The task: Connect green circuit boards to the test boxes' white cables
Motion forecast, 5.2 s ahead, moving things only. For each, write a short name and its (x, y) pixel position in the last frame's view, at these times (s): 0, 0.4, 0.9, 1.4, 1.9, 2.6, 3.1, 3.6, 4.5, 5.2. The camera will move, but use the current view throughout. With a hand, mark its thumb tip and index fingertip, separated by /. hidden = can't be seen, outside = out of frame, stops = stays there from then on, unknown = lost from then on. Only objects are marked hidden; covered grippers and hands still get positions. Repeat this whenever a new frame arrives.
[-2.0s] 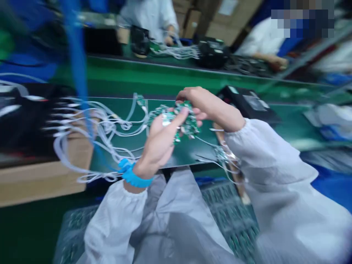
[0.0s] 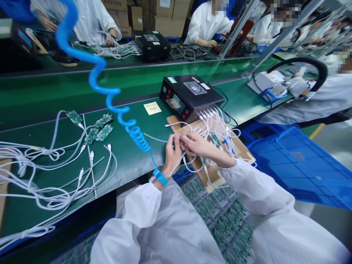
bunch of green circuit boards: (177, 144) (179, 140) (183, 145) (181, 142) (157, 126) (205, 147) (206, 146) (204, 143) (201, 134) (216, 133)
green circuit board: (203, 160) (203, 160) (203, 160) (203, 160) (203, 160) (212, 157) hidden hidden hidden hidden
left hand: (177, 135)/(182, 140) (174, 131)/(180, 134) (176, 131)/(179, 132) (175, 131)/(179, 134) (147, 109)/(153, 114) (214, 144)/(212, 142) (210, 141)/(211, 144) (208, 137)/(208, 139) (209, 121)/(206, 125) (227, 130)/(221, 128)
right hand: (176, 136)/(182, 145) (181, 136)/(182, 143) (188, 159)/(188, 164) (185, 153)/(183, 154) (180, 166)/(181, 153) (212, 142)/(213, 149) (217, 141)/(216, 154) (211, 160)/(208, 167) (212, 130)/(212, 130) (225, 130)/(223, 139)

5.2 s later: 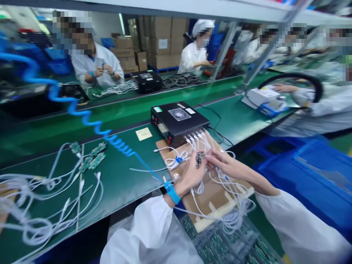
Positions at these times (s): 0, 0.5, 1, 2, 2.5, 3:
bunch of green circuit boards: (199, 158) (199, 159) (198, 158) (195, 158) (181, 164) (166, 171)
left hand: (207, 156)/(206, 153) (204, 156)/(203, 152) (203, 151)/(199, 149) (201, 153)/(195, 151) unknown

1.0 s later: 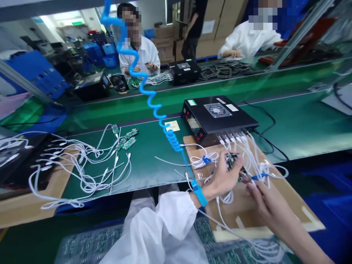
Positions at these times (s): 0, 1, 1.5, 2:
bunch of green circuit boards: (234, 164) (228, 163) (210, 165) (191, 168)

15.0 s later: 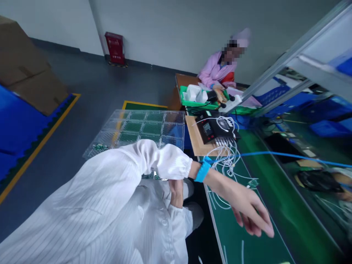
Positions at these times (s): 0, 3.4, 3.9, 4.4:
clear plastic tray: (140, 136) outside stops

